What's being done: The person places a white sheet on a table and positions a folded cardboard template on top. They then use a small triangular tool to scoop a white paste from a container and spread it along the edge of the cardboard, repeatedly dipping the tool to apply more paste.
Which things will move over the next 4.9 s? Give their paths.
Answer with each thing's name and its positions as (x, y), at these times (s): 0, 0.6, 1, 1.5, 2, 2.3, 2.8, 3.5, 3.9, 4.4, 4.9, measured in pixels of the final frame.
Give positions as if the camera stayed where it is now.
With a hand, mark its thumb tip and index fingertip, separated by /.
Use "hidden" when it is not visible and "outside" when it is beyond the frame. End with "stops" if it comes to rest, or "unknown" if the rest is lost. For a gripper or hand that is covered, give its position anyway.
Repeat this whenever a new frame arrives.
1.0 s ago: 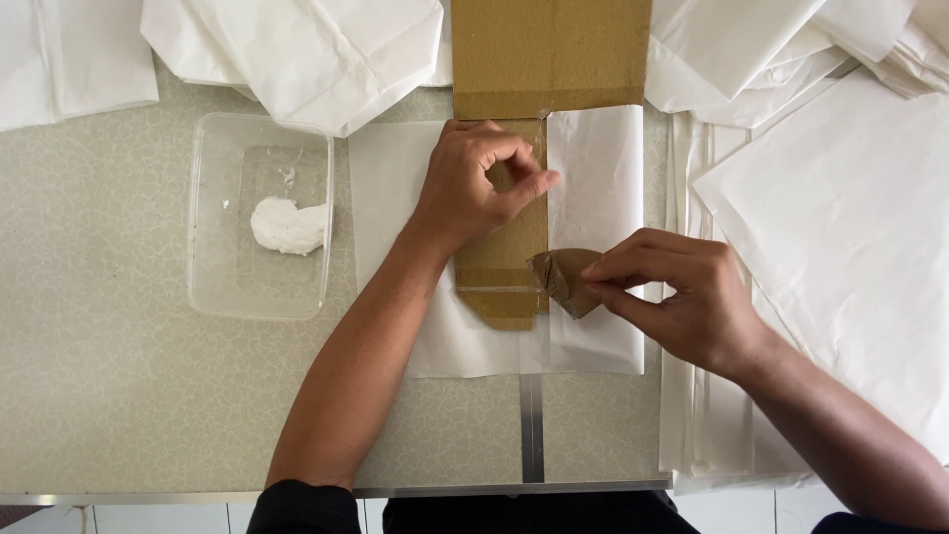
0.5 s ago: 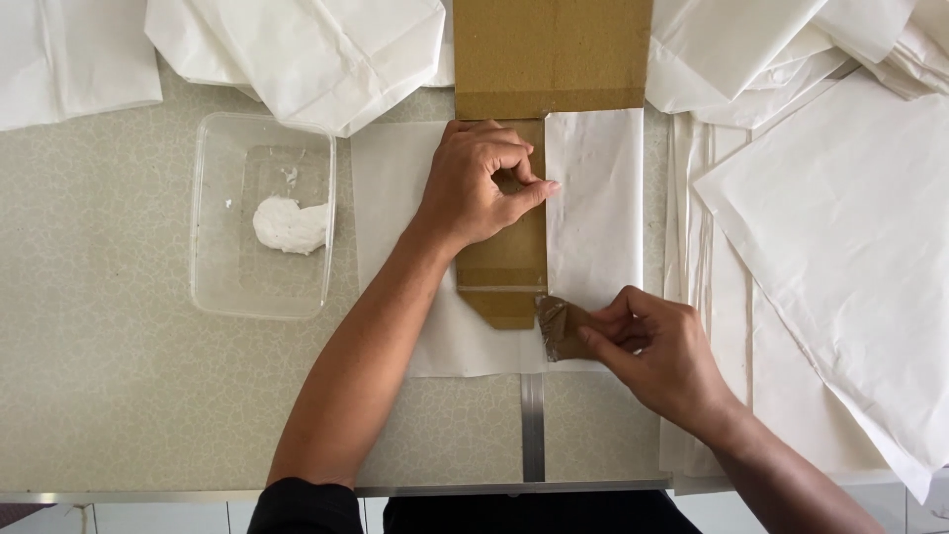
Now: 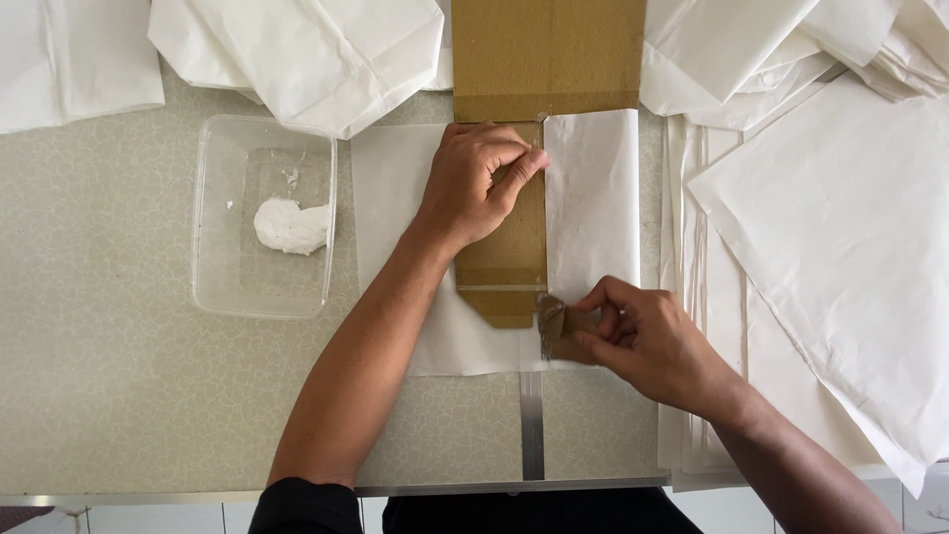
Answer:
small brown triangular spreader: (565, 328) (571, 345) (590, 296) (622, 259) (573, 315) (569, 325) (576, 329) (570, 380) (566, 370) (310, 179) (296, 166)
white paper sheet: (569, 240) (571, 242) (585, 233) (574, 241) (569, 239) (569, 240) (569, 239) (568, 243) (564, 241) (582, 193) (560, 259)
left hand: (540, 152)/(539, 173) (541, 184)/(525, 190) (541, 173)/(542, 177) (548, 165)/(539, 187) (545, 208)/(540, 177) (546, 209)/(541, 175) (547, 209)/(541, 178) (557, 213)/(534, 180) (556, 214)/(533, 178) (547, 185)/(543, 191) (524, 178)/(484, 182)
right hand: (579, 344)/(582, 317) (586, 356)/(585, 332) (613, 304)/(616, 273) (643, 264)/(645, 244) (582, 328)/(589, 309) (579, 337)/(593, 329) (589, 349)/(572, 330) (572, 392)/(573, 384) (571, 387)/(563, 390) (351, 157)/(304, 130) (405, 90)/(434, 87)

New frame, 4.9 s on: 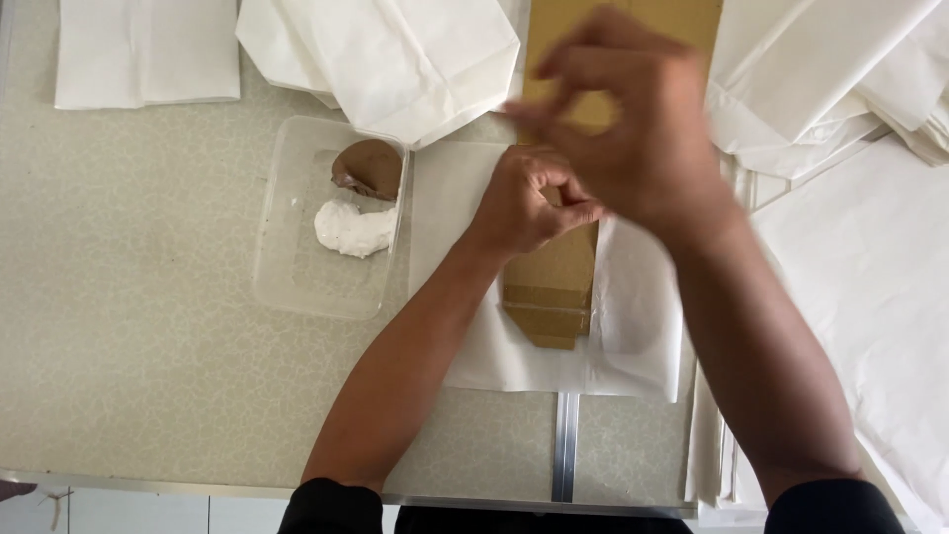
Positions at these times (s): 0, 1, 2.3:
white paper sheet: (617, 282) (606, 317) (604, 285)
left hand: (589, 201)/(549, 201) (466, 63)/(471, 110) (598, 156)/(598, 159)
right hand: (504, 109)/(533, 109) (474, 163)/(471, 159) (641, 174)/(651, 165)

